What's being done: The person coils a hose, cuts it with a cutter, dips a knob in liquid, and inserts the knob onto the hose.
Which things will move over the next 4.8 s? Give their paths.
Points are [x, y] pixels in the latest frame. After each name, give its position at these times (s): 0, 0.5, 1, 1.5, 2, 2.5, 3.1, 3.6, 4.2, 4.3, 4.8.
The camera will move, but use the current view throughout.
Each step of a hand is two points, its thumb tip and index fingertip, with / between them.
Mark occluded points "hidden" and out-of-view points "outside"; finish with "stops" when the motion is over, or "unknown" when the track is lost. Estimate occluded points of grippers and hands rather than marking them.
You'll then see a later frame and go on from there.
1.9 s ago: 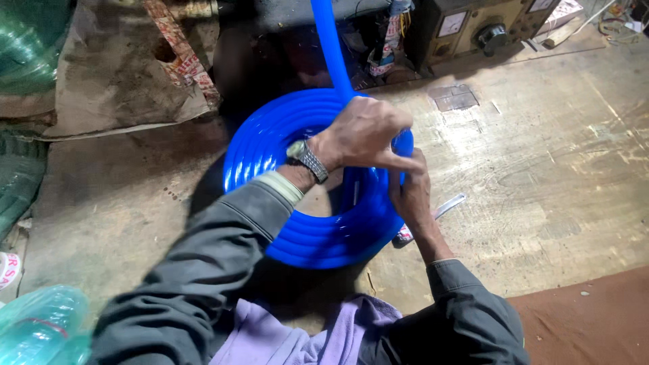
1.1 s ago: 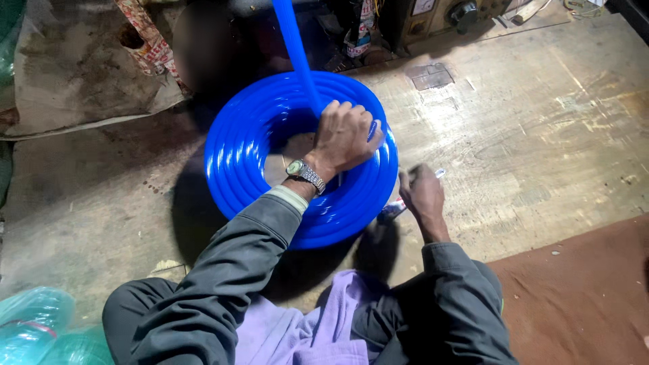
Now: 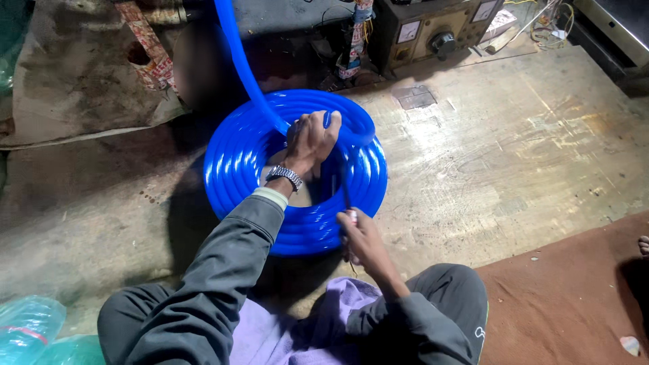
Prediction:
loose blue hose length: [246, 76] [248, 76] [304, 80] [304, 88] [306, 88] [250, 99] [236, 99] [239, 98] [234, 98] [234, 94] [231, 85]
knife with red-and-white taped handle: [349, 208] [338, 142] [356, 149] [356, 175] [372, 175] [385, 175] [365, 162] [364, 169] stops
left hand: [337, 110]/[329, 137] [332, 115]/[331, 140] [351, 133]/[358, 125] [354, 155]/[356, 146] [348, 156]/[348, 144] [323, 147]/[339, 164] [280, 145]/[294, 161] [273, 141]/[287, 158] [270, 150]/[279, 161] [269, 150]/[279, 164] [250, 152]/[264, 162]
right hand: [340, 212]/[337, 221] [335, 156]/[336, 162] [346, 158]/[347, 172] [344, 183]/[345, 194] [357, 189]/[365, 212] [371, 184]/[383, 178] [368, 179]/[371, 168] [363, 146]/[365, 146] [317, 158]/[323, 160] [320, 155]/[324, 154] [316, 158]/[317, 161]

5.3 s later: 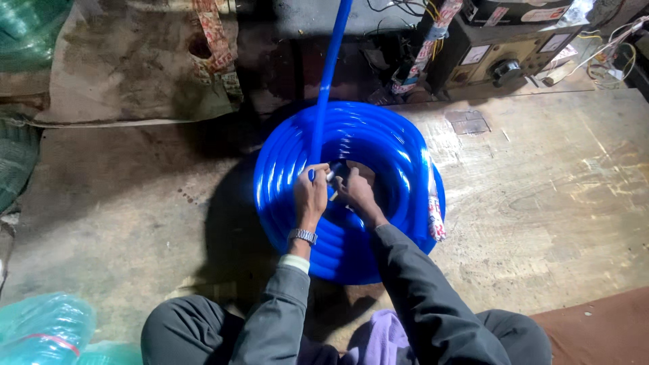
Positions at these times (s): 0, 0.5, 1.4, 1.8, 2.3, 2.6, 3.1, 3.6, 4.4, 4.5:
large blue hose coil: [349, 193] [349, 193] [349, 193] [349, 193] [349, 193] [349, 193] [348, 189] [349, 190] [414, 175] [443, 168]
loose blue hose length: [323, 96] [330, 89] [324, 99] [326, 90] [276, 127] [307, 118] [328, 130] [323, 131] [377, 125] [405, 118]
silver cylindrical metal knob: [335, 174] [338, 170] [362, 162] [378, 157] [396, 154] [446, 177] [452, 215] [455, 216] [523, 197] [545, 196]
left hand: [322, 175]/[330, 168] [322, 176]/[330, 165] [382, 198]/[376, 179] [346, 172]/[349, 165] [128, 86]/[151, 90] [249, 180]/[243, 185] [246, 183]/[252, 189] [248, 186]/[243, 191] [320, 164]/[316, 168] [353, 152]/[351, 164]
right hand: [335, 180]/[349, 174] [323, 179]/[341, 177] [349, 140]/[354, 157] [382, 127]/[392, 122] [396, 118]/[394, 126] [435, 167]/[446, 188] [431, 174]/[436, 206] [425, 178]/[427, 197] [498, 163]/[505, 185] [520, 161]/[526, 184]

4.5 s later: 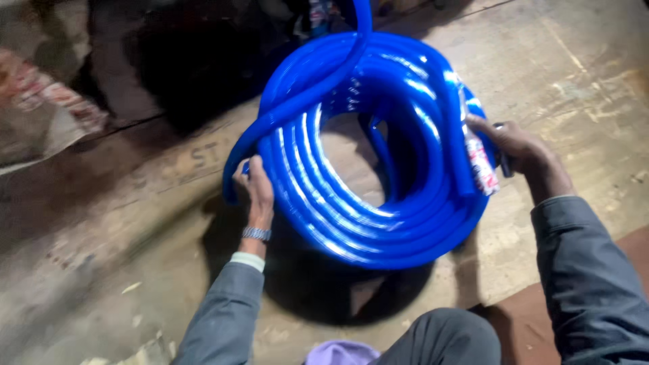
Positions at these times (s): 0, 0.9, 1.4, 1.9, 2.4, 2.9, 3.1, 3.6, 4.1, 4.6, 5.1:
large blue hose coil: [373, 150] [470, 89] [464, 91] [348, 124] stops
loose blue hose length: [309, 96] [392, 28] outside [247, 55] [147, 231] [98, 172] [79, 151] [28, 147] [47, 127] [91, 154] [123, 163]
silver cylindrical metal knob: [504, 157] [593, 86] [611, 112] [399, 140] [172, 169] outside outside outside outside outside [28, 258]
left hand: [255, 159]/[256, 175] [366, 91]/[373, 98] [360, 105]/[357, 98] [247, 140]/[262, 130] outside outside outside outside outside outside outside/[23, 223]
right hand: [466, 117]/[479, 145] [559, 69]/[573, 91] [553, 70]/[573, 79] [347, 128]/[345, 116] [164, 189]/[181, 188] outside outside outside [2, 74]/outside outside [49, 267]/[35, 245]

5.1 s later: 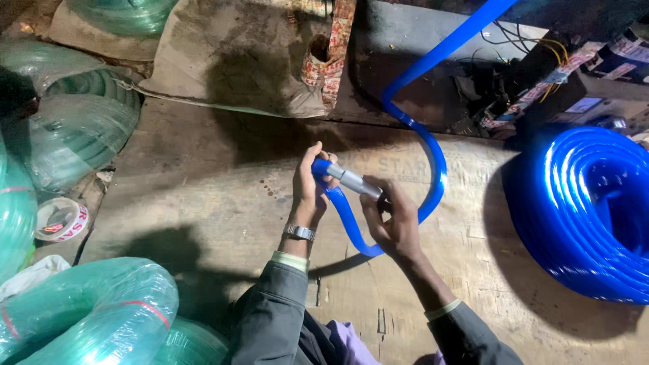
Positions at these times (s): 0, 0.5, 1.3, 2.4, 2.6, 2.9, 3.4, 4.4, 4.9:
loose blue hose length: [434, 152] [438, 156] [440, 143] [466, 187] [469, 184] [484, 191] [445, 229] [406, 227] [403, 226]
silver cylindrical metal knob: [355, 182] [370, 192] [468, 183] [613, 176] outside outside [589, 200] [510, 219] [439, 207]
left hand: [320, 141]/[327, 156] [348, 144]/[350, 167] [401, 189]/[405, 186] [395, 149]/[365, 117] [401, 157]/[392, 142] [479, 241]/[455, 241] [425, 222]/[415, 224] [398, 251]/[370, 238] [397, 243]/[371, 241]
right hand: [364, 195]/[366, 177] [389, 192]/[374, 212] [480, 168]/[470, 185] [601, 191]/[582, 193] outside outside [557, 215]/[574, 188] [488, 235]/[512, 223] [453, 225]/[449, 211]

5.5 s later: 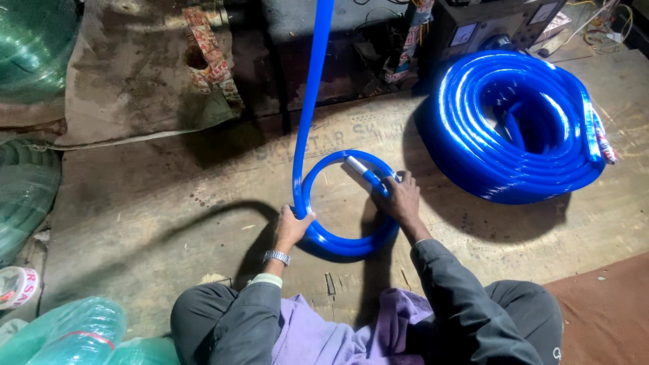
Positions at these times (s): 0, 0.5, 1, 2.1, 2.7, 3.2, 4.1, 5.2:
loose blue hose length: [327, 198] [323, 198] [322, 197] [323, 196] [322, 195] [323, 194] [320, 180] [350, 186]
left hand: [315, 213]/[292, 210] [305, 199]/[283, 197] [303, 202]/[282, 198] [298, 200]/[282, 199] [291, 196]/[280, 191] [292, 192]/[281, 185] stops
right hand: [374, 195]/[381, 183] [377, 200]/[385, 190] [372, 201]/[383, 193] [377, 199]/[386, 193] [377, 203]/[387, 194] [376, 200]/[388, 193] [362, 21]/[364, 5] [434, 153]/[442, 141]

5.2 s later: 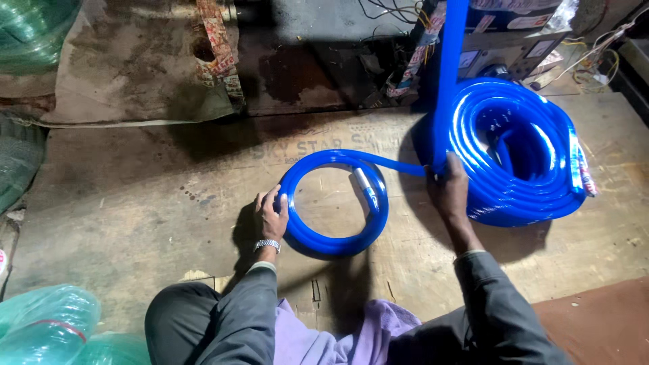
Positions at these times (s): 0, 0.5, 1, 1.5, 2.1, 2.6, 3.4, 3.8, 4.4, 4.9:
loose blue hose length: [345, 193] [348, 199] [348, 200] [343, 201] [353, 192] [340, 186] [333, 187] [331, 192] stops
left hand: [284, 194]/[280, 185] [287, 200]/[281, 188] [287, 204]/[286, 192] [301, 225]/[286, 201] [316, 248]/[292, 206] [310, 236]/[286, 200] [293, 222]/[286, 205] [296, 223]/[286, 207] [308, 251]/[297, 235] [322, 204]/[305, 194]
right hand: [430, 168]/[439, 157] [413, 194]/[425, 184] [395, 210]/[408, 201] [391, 226]/[403, 217] [398, 237]/[395, 216] [379, 228]/[390, 209] [369, 229]/[377, 218] [368, 241]/[379, 229] stops

